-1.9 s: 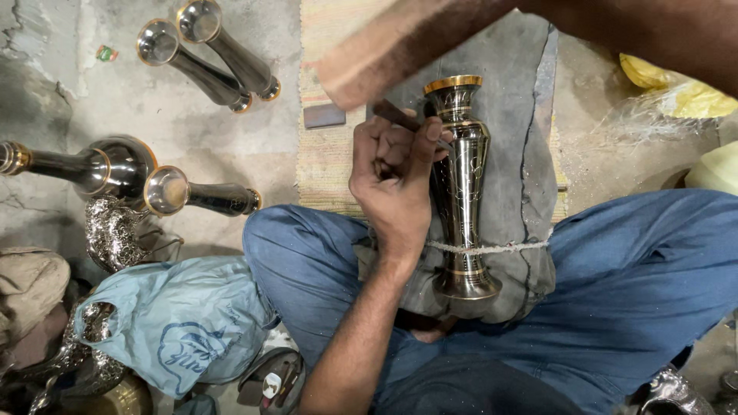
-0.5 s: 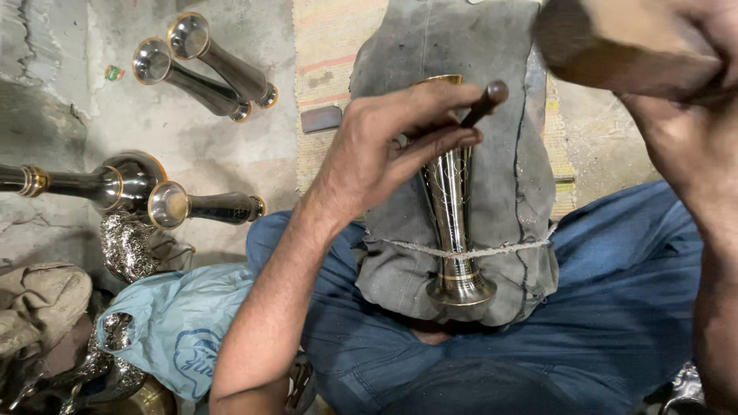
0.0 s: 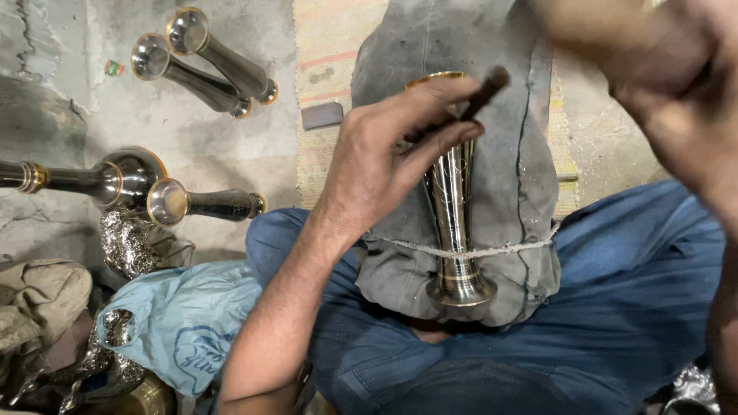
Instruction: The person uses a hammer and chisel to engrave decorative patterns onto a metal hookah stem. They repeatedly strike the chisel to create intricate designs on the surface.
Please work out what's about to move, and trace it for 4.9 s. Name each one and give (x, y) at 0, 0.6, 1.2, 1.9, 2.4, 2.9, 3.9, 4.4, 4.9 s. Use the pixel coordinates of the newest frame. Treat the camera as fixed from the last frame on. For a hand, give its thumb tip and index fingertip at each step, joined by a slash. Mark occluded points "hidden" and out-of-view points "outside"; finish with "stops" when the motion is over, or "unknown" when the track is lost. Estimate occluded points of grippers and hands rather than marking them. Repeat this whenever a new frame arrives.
wooden block mallet: (623, 40) (517, 8) (539, 26) (592, 82) (459, 86) (419, 84) (450, 86) (536, 64) (512, 39)
dark metal chisel: (473, 106) (416, 116) (457, 97) hidden hidden (395, 230) (380, 139) (438, 110) (432, 96)
left hand: (471, 133)/(474, 77) (438, 128)/(411, 109) (458, 127)/(443, 88) outside outside/(495, 414) (412, 247)/(407, 205) (397, 148)/(382, 111) (446, 128)/(428, 86) (445, 121)/(420, 88)
right hand: (602, 81)/(619, 58) (589, 59)/(599, 21) (584, 72)/(600, 38) (532, 151)/(537, 108) (454, 152)/(457, 82) (421, 153)/(450, 73) (430, 166)/(456, 70) (510, 135)/(536, 86) (555, 74)/(566, 10)

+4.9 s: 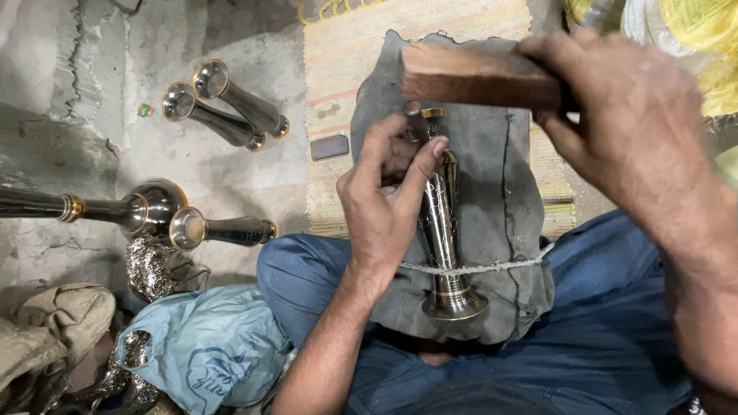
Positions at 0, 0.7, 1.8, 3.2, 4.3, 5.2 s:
wooden block mallet: (490, 78) (451, 86) (583, 40) (598, 157) (608, 164) (621, 155)
dark metal chisel: (422, 129) (405, 153) (445, 129) (497, 162) (479, 145) (475, 159)
left hand: (435, 150)/(411, 122) (423, 159)/(394, 153) (456, 147)/(436, 109) (490, 186)/(511, 141) (472, 168)/(492, 119) (463, 181)/(482, 145)
right hand: (532, 107)/(534, 53) (508, 71)/(502, 36) (563, 91)/(573, 56) (575, 152)/(596, 162) (563, 164)/(581, 159) (586, 155)/(622, 152)

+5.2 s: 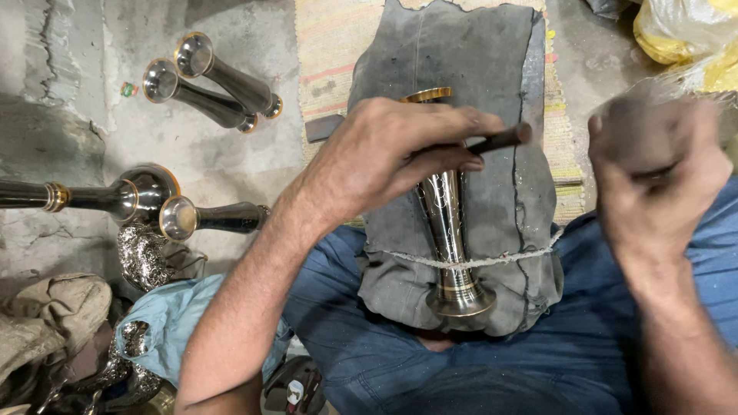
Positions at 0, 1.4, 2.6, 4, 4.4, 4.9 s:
wooden block mallet: (640, 136) (501, 45) (403, 74) (606, 84) (554, 66) (613, 37)
dark metal chisel: (484, 144) (427, 125) (399, 154) (490, 120) (456, 116) (462, 114)
left hand: (470, 168)/(491, 128) (433, 144)/(409, 104) (421, 160)/(392, 160) (487, 147)/(492, 97) (460, 138)/(451, 88) (466, 143)/(457, 94)
right hand: (601, 136)/(641, 134) (558, 66)/(562, 36) (518, 63)/(527, 39) (596, 124)/(626, 113) (575, 100)/(598, 72) (581, 91)/(601, 53)

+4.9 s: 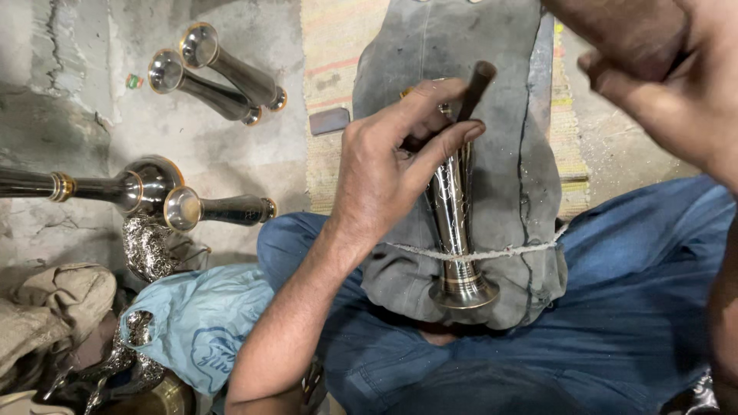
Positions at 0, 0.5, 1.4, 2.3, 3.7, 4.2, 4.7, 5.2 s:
wooden block mallet: (623, 29) (600, 91) (453, 122) (474, 79) hidden (419, 5) (552, 19) (642, 76)
dark metal chisel: (468, 106) (492, 126) (339, 152) (434, 103) (422, 96) (408, 118) (459, 85) (498, 106)
left hand: (472, 135)/(464, 85) (490, 152)/(498, 99) (354, 152)/(345, 144) (435, 131)/(424, 85) (436, 117)/(408, 78) (429, 125)/(398, 99) (464, 115)/(451, 65) (496, 132)/(505, 78)
right hand: (589, 84)/(611, 45) (597, 108)/(637, 88) (441, 184)/(465, 86) (464, 137)/(479, 81) unknown

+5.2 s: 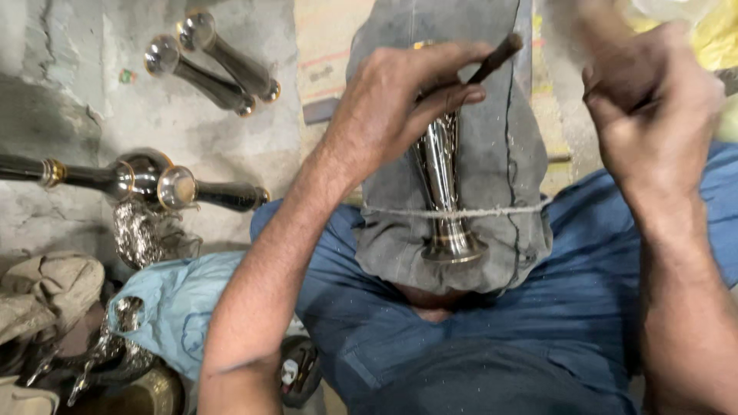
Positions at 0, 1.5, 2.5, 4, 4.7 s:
wooden block mallet: (611, 48) (393, 11) (573, 66) hidden hidden
dark metal chisel: (482, 71) (392, 102) (485, 81) (404, 92) (439, 77)
left hand: (480, 97)/(487, 44) (413, 107)/(387, 101) (483, 101)/(489, 56) (424, 111)/(396, 83) (448, 104)/(429, 62)
right hand: (590, 99)/(622, 72) (533, 19)/(554, 12) (591, 104)/(625, 67) unknown

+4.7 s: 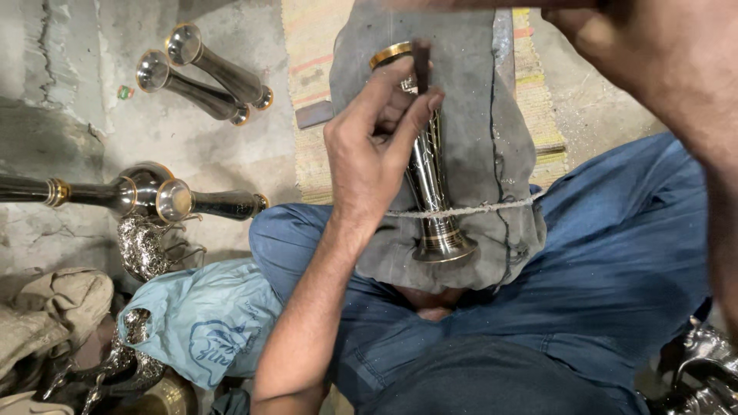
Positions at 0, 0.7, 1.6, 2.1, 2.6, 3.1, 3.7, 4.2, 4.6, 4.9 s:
wooden block mallet: hidden (611, 73) (589, 95) (503, 40) (348, 36) (455, 42) (611, 50) (615, 81) (636, 114) (581, 157)
dark metal chisel: (422, 76) (486, 94) (471, 103) (428, 90) (381, 114) (387, 134) (451, 84) (481, 100) (497, 135) (502, 143)
left hand: (433, 103)/(411, 62) (477, 118)/(490, 76) (460, 126)/(473, 80) (431, 110)/(414, 64) (402, 128)/(378, 107) (402, 134)/(378, 135) (457, 111)/(447, 65) (476, 126)/(484, 84) (477, 148)/(499, 119) (483, 153)/(502, 125)

